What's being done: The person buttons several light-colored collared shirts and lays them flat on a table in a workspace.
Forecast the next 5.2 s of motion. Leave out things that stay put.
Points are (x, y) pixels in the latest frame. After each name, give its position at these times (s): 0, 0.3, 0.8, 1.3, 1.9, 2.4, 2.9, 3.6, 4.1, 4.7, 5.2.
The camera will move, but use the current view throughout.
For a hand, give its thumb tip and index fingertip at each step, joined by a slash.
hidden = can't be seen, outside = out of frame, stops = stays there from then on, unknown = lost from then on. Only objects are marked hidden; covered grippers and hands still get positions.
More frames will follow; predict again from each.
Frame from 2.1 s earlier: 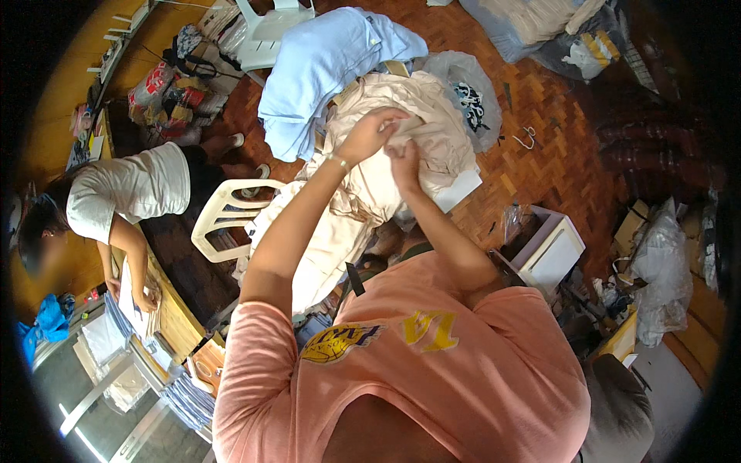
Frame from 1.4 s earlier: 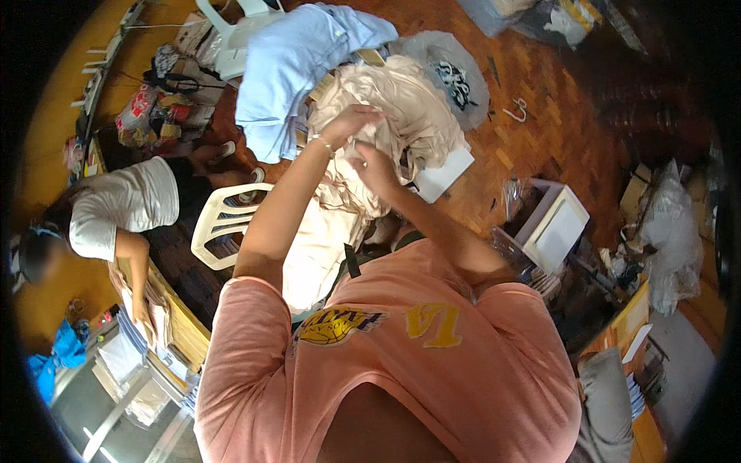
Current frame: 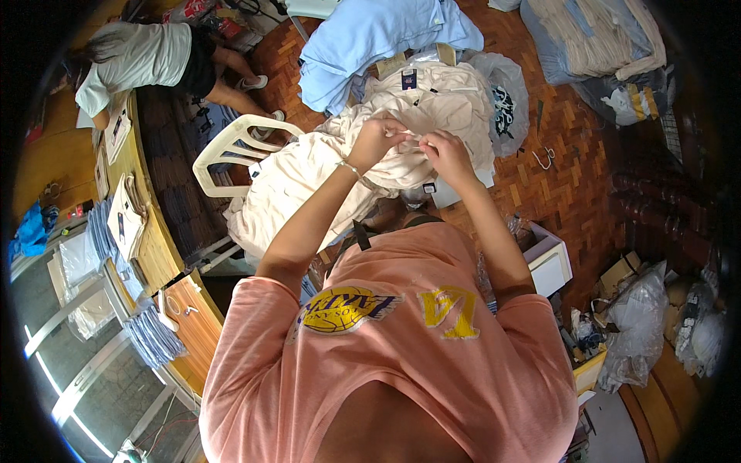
cream collared shirt: (399, 160) (404, 158) (402, 159) (394, 165) (394, 168) (396, 156) (385, 113) (433, 122) (488, 127) (391, 52) (292, 150)
left hand: (404, 133)/(407, 127) (410, 136)/(412, 131) (408, 142)/(409, 137) (377, 158)/(378, 152) (376, 165)/(378, 160) (372, 160)/(374, 154) (314, 100)/(299, 91) (377, 147)/(378, 146) (398, 122)/(403, 133) (168, 149)/(188, 109) (143, 250)/(150, 231)
right hand: (424, 149)/(426, 144) (425, 142)/(426, 139) (427, 143)/(430, 136) (416, 161)/(418, 151) (419, 166)/(422, 160) (419, 171)/(419, 161) (437, 113)/(421, 110) (500, 107)/(494, 100) (574, 101)/(555, 95) unknown

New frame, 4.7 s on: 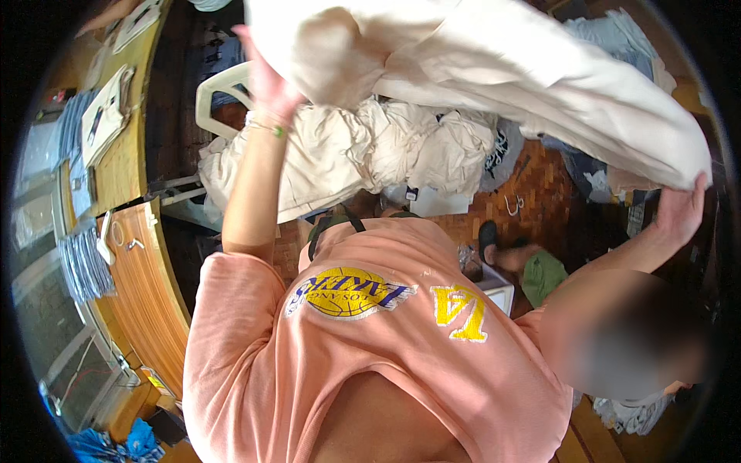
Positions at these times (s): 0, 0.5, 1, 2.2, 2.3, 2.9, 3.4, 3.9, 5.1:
cream collared shirt: (475, 69) (322, 110) (242, 105) (301, 150) stops
cream collared shirt: (446, 150) (446, 150) (446, 150) (446, 150) (430, 130) (441, 149) (447, 128) (468, 128) (495, 138)
left hand: (237, 33)/(293, 5) (122, 148)/(138, 128) (119, 158)/(122, 145) (218, 217)/(202, 210) (220, 216)/(205, 208) (356, 165)/(358, 152) (439, 164)/(437, 151) (440, 158)/(450, 148) (469, 95)/(477, 92)
right hand: (702, 172)/(692, 150) (559, 35)/(540, 29) outside/(366, 2) (428, 176)/(438, 173) (430, 170)/(444, 172) (434, 223)/(434, 225) (399, 250)/(399, 248) (427, 186)/(428, 187) (485, 184)/(489, 186)

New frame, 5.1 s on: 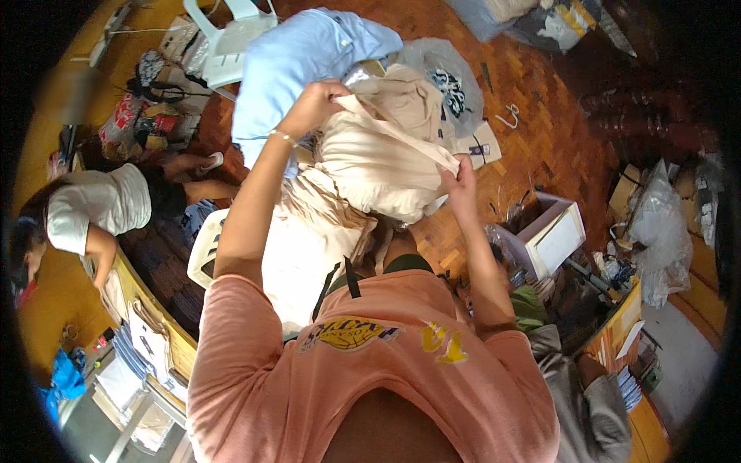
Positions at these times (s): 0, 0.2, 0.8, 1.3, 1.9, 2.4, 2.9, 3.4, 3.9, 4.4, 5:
cream collared shirt: (382, 156) (372, 159) (334, 194) (350, 211) (354, 219) (294, 135) (349, 201) (357, 196) (358, 202) (360, 192) (348, 197)
left hand: (348, 110)/(351, 99) (280, 135)/(277, 123) (259, 152)/(283, 141) (341, 182)/(340, 182) (361, 193)/(357, 189) unknown
right hand: (441, 167)/(446, 165) (453, 143)/(461, 133) (299, 39)/(299, 1) (368, 176)/(371, 172) (377, 190)/(384, 177) unknown

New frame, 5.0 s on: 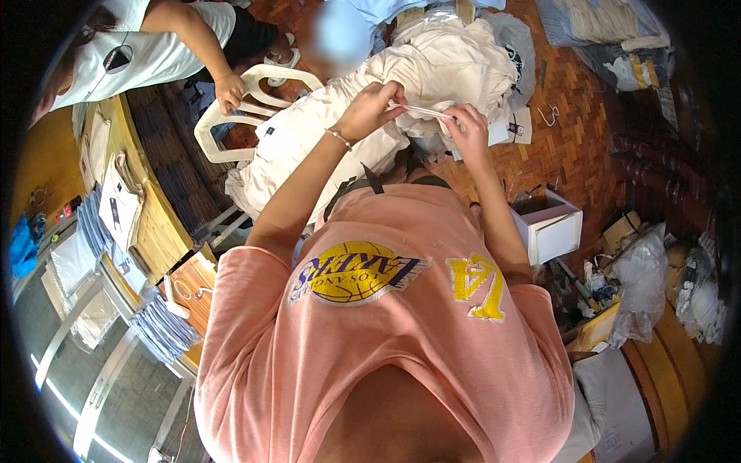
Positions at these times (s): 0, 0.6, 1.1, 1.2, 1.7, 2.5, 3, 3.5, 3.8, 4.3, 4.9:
cream collared shirt: (428, 90) (432, 89) (425, 87) (422, 81) (421, 79) (430, 70) (414, 91) (404, 95) (395, 103) (408, 84) (400, 93)
left hand: (403, 110)/(399, 96) (407, 111)/(403, 99) (416, 123)/(414, 116) (407, 90)/(405, 78) (403, 101)/(406, 105) (299, 89)/(300, 88) (364, 119)/(361, 127) (326, 128)/(335, 130) (318, 126)/(324, 135) (291, 120)/(300, 114) (293, 122)/(299, 118)
right hand: (445, 118)/(448, 115) (449, 120)/(451, 116) (463, 74)/(463, 65) (453, 64)/(454, 56) (498, 61)/(496, 60) (556, 111)/(555, 113) (489, 91)/(490, 89) (473, 109)/(475, 107) (452, 112)/(452, 114) (501, 84)/(500, 82) (497, 85)/(497, 85)

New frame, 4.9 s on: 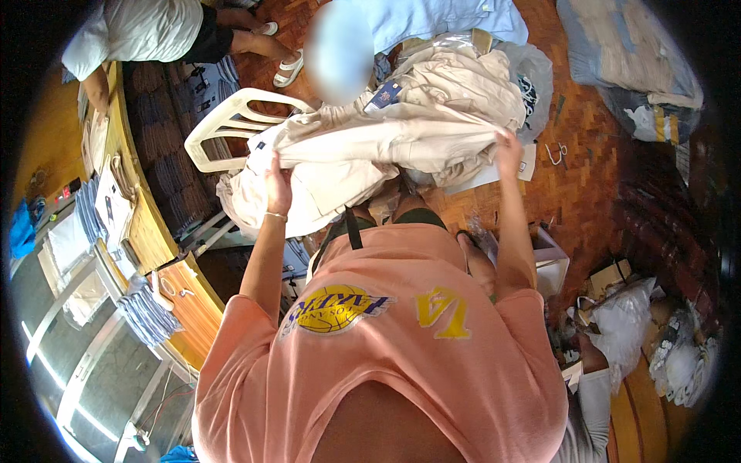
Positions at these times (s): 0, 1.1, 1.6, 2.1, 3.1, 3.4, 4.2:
cream collared shirt: (388, 133) (387, 95) (390, 89) (390, 127) (404, 154) (390, 155) (244, 127)
left hand: (275, 153)/(284, 147) (287, 111)/(302, 97) (257, 126)/(301, 97) (284, 173)/(297, 166) (313, 215)/(325, 217) (297, 216)/(303, 215) (129, 248)/(131, 243)
right hand: (498, 132)/(498, 130) (498, 93)/(478, 83) (458, 62)/(433, 52) (504, 130)/(492, 121) (500, 193)/(507, 189) (514, 175)/(515, 173) (296, 33)/(305, 29)

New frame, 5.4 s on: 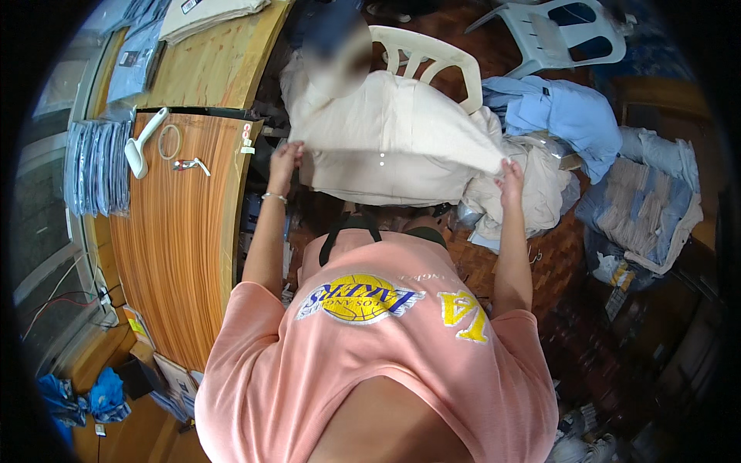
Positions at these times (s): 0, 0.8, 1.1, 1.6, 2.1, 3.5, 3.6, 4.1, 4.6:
cream collared shirt: (388, 137) (381, 150) (370, 147) (371, 156) (386, 157) (438, 174) stops
cream collared shirt: (535, 183) (535, 183) (535, 183) (535, 183) (535, 183) (545, 195) (551, 197) (582, 219) (634, 239)
left hand: (293, 142)/(300, 143) (300, 169)/(294, 177) (263, 170)/(270, 181) (285, 176)/(271, 173) (328, 181)/(313, 177) (552, 195)/(550, 195) (555, 196)/(552, 195) (583, 218)/(581, 217) (682, 238)/(684, 239)
right hand: (506, 156)/(504, 157) (481, 201)/(487, 199) (520, 206)/(521, 206) (512, 202)/(514, 197) (451, 200)/(453, 201) (539, 209)/(538, 211) (546, 211)/(546, 211) (580, 219)/(582, 216) (653, 229)/(657, 234)

